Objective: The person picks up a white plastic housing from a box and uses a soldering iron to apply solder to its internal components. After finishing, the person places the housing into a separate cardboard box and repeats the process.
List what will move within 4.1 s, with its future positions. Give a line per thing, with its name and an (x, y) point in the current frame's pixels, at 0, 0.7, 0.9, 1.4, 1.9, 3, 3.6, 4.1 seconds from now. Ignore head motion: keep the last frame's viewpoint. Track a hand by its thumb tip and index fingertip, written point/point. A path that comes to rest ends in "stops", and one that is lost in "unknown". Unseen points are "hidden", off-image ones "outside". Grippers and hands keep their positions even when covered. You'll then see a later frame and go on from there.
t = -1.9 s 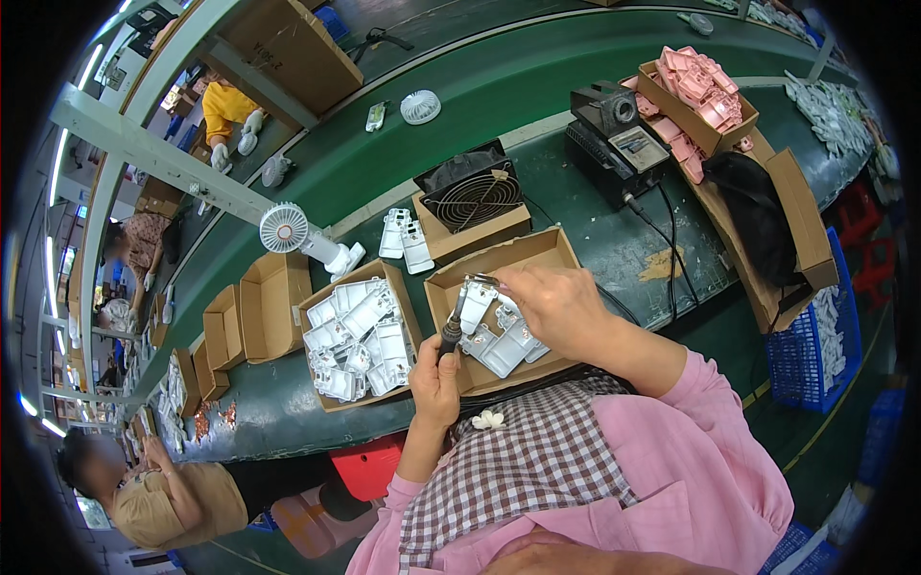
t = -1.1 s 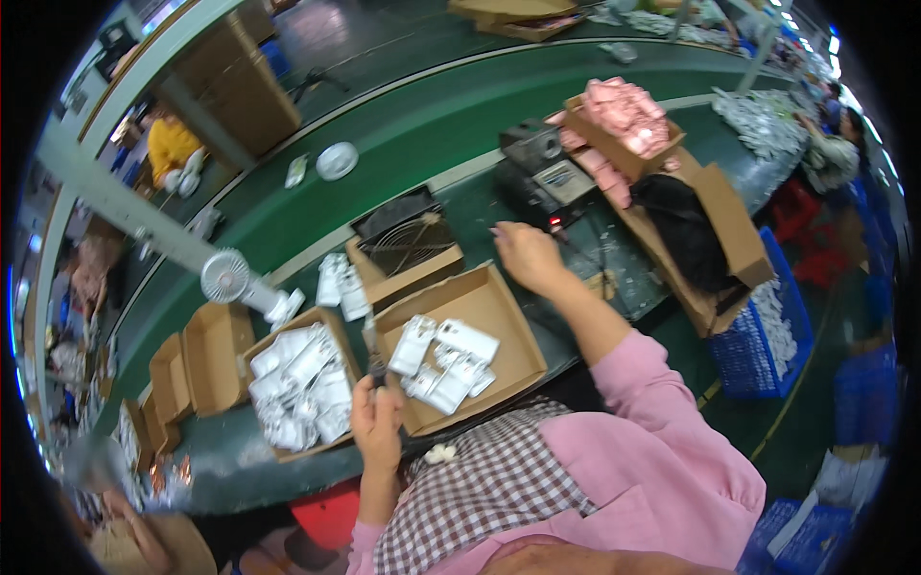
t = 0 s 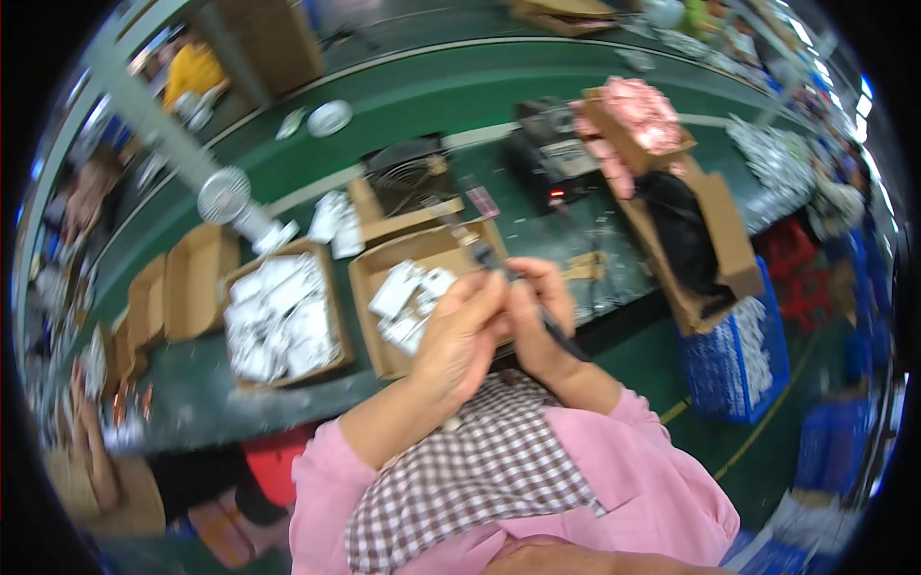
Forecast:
black soldering iron: (497, 266) (471, 248) (470, 257) stops
stack of white plastic housings: hidden (240, 361) (240, 361) (241, 359) (241, 366) (248, 352) (257, 348) (257, 331)
left hand: (485, 280)/(499, 278) (423, 392)/(416, 383) (296, 370)/(301, 354) (252, 360)/(219, 360) (226, 375)/(224, 359) (259, 360)/(241, 353) (270, 363)/(249, 354) (265, 358)/(243, 324)
right hand: (500, 290)/(507, 261) (481, 238)/(488, 242) (481, 244)/(486, 250) (482, 249)/(488, 254) stops

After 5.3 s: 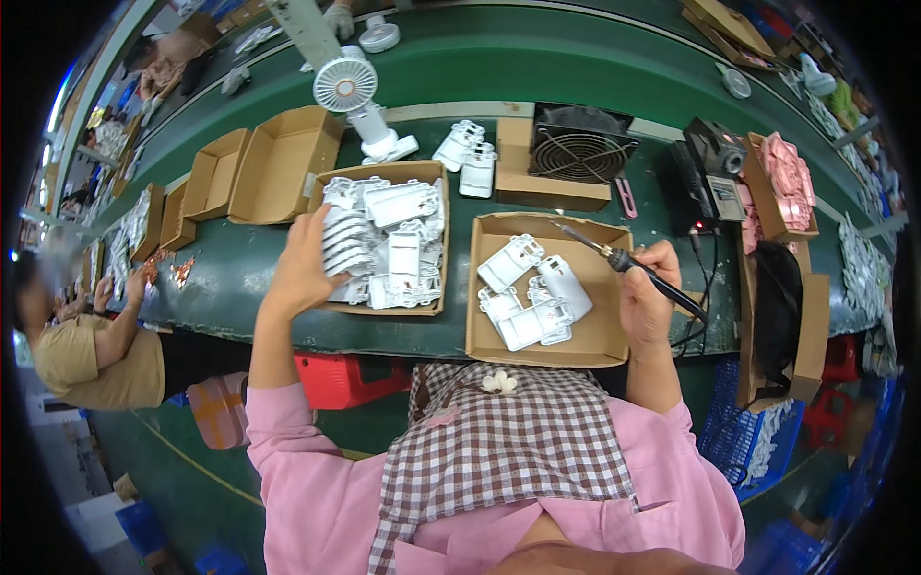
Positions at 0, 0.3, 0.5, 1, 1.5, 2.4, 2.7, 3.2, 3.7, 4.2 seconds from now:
black soldering iron: (625, 262) (634, 262) (639, 267) (616, 277) (599, 273) (601, 271) (602, 270) (598, 270) (597, 269) (611, 279)
stack of white plastic housings: (345, 241) (331, 227) (492, 220) (515, 217) stops
left hand: (342, 274)/(327, 205) (348, 271)/(352, 203) (505, 259)/(492, 195) (535, 244)/(498, 200) (536, 244)/(496, 200) unknown
right hand: (631, 268)/(644, 261) (643, 264)/(653, 261) (650, 270)/(655, 265) (617, 283)/(634, 282) (603, 270)/(617, 280) unknown

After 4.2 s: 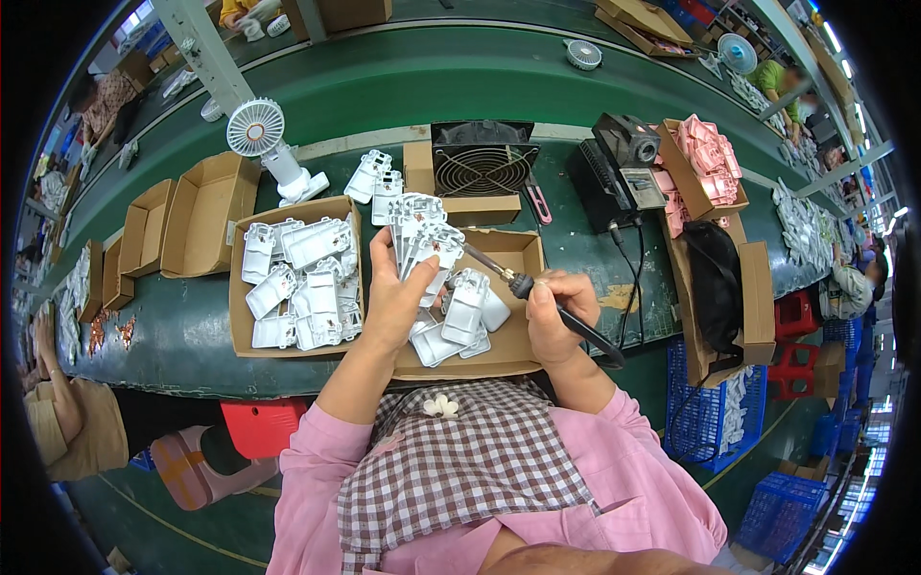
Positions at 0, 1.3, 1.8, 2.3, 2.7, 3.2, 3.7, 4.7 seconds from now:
black soldering iron: (525, 287) (506, 283) (504, 282) (522, 287) (519, 288) (517, 287) (501, 285) hidden
right hand: (534, 289)/(547, 287) (511, 280)/(523, 286) (508, 279)/(520, 286) (525, 282)/(535, 289) (525, 290)/(536, 292) (524, 286)/(534, 290) (505, 282)/(518, 287) unknown

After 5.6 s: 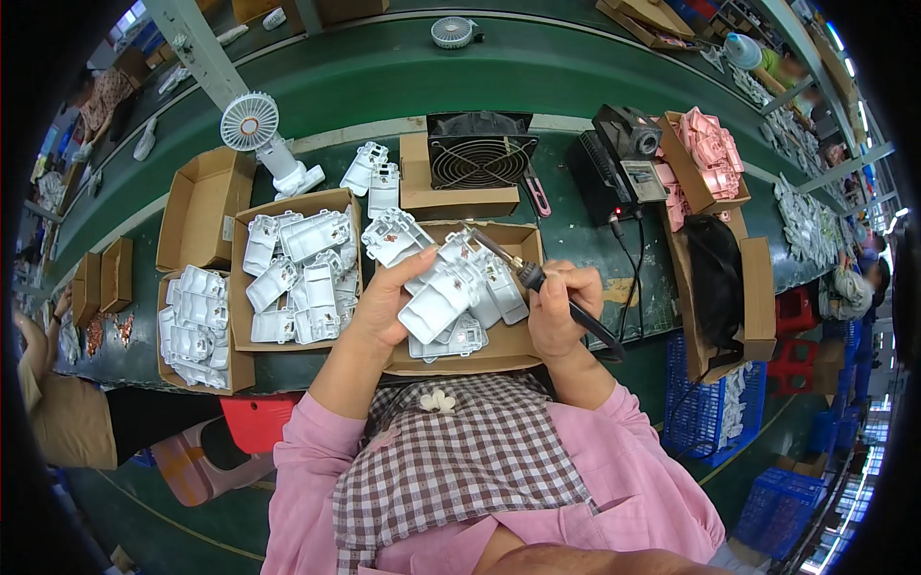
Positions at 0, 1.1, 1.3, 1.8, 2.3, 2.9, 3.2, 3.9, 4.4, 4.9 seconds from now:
black soldering iron: (535, 277) (507, 274) (507, 274) (512, 272) (510, 272) (523, 279) (516, 279) (508, 276) stops
stack of white plastic housings: (400, 241) (402, 251) (402, 252) (405, 252) (407, 252) (421, 243) (432, 247) stops
left hand: (425, 248)/(440, 238) (429, 259)/(407, 230) (429, 259)/(408, 231) (429, 259)/(415, 233) (430, 261)/(415, 235) (430, 247)/(442, 250) (440, 255)/(442, 241) (435, 253)/(436, 234) (435, 254)/(436, 235) (441, 260)/(443, 237)
right hand: (548, 277)/(555, 284) (515, 268)/(525, 279) (514, 268)/(523, 279) (521, 265)/(528, 277) (517, 265)/(527, 275) (534, 273)/(543, 283) (525, 271)/(535, 282) (515, 269)/(525, 279) stops

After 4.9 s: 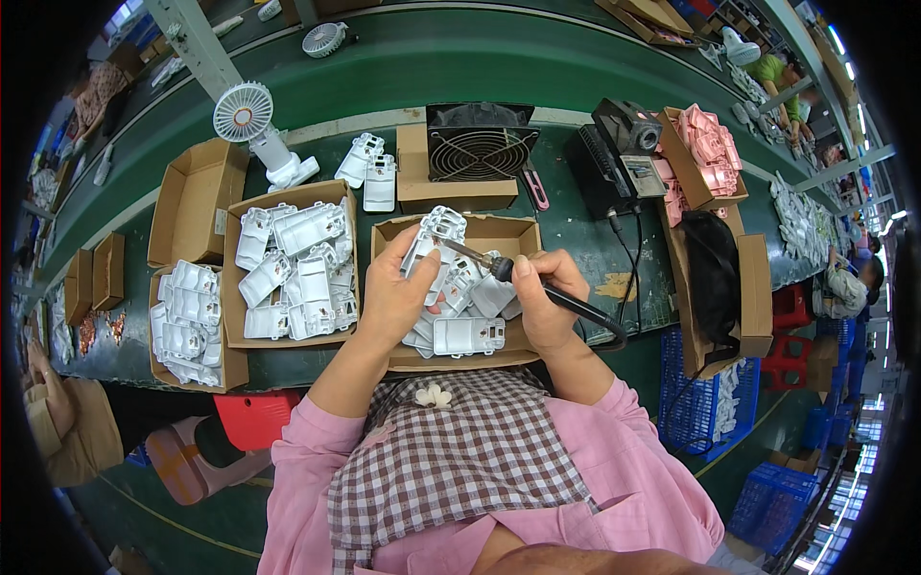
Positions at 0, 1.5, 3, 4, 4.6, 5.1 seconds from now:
black soldering iron: (507, 270) (500, 272) (525, 270) (519, 272) (523, 272) (528, 269)
stack of white plastic housings: (433, 243) (425, 248) (433, 313) stops
stack of white plastic housings: (307, 227) (307, 227) (263, 239) (259, 231) (322, 234) (269, 230)
left hand: (438, 254)/(440, 230) (428, 246)/(436, 249) (281, 267)/(277, 250) (250, 253)/(243, 235) (315, 251)/(306, 214) (265, 243)/(293, 210)
right hand: (515, 264)/(523, 273) (505, 268)/(515, 274) (531, 266)/(541, 275) (528, 267)/(538, 275) (531, 265)/(541, 275) (538, 264)/(547, 273)

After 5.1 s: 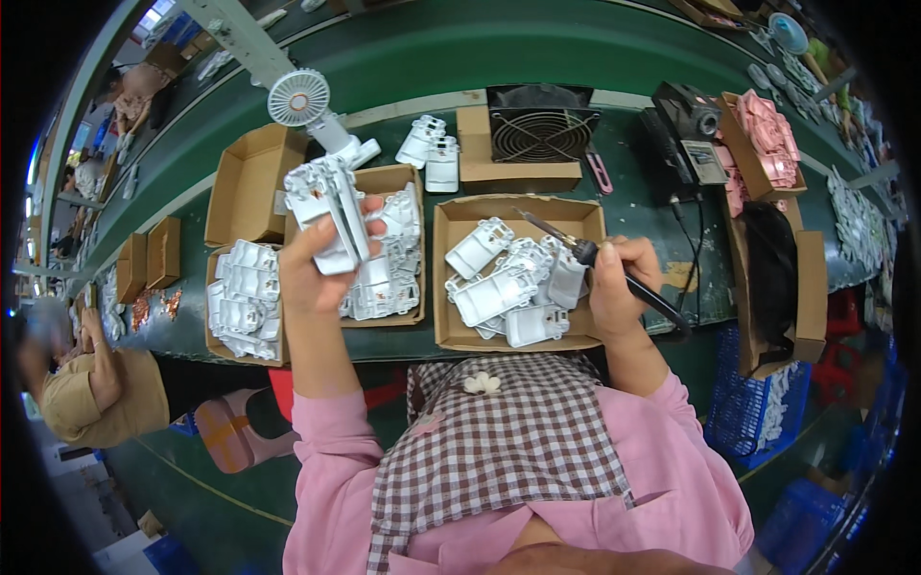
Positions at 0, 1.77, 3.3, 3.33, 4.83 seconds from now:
black soldering iron: (590, 254) (572, 262) (571, 259) stops
stack of white plastic housings: (330, 211) hidden (490, 229) (490, 229) (474, 217)
right hand: (601, 250)/(609, 259) (580, 256)/(590, 265) stops

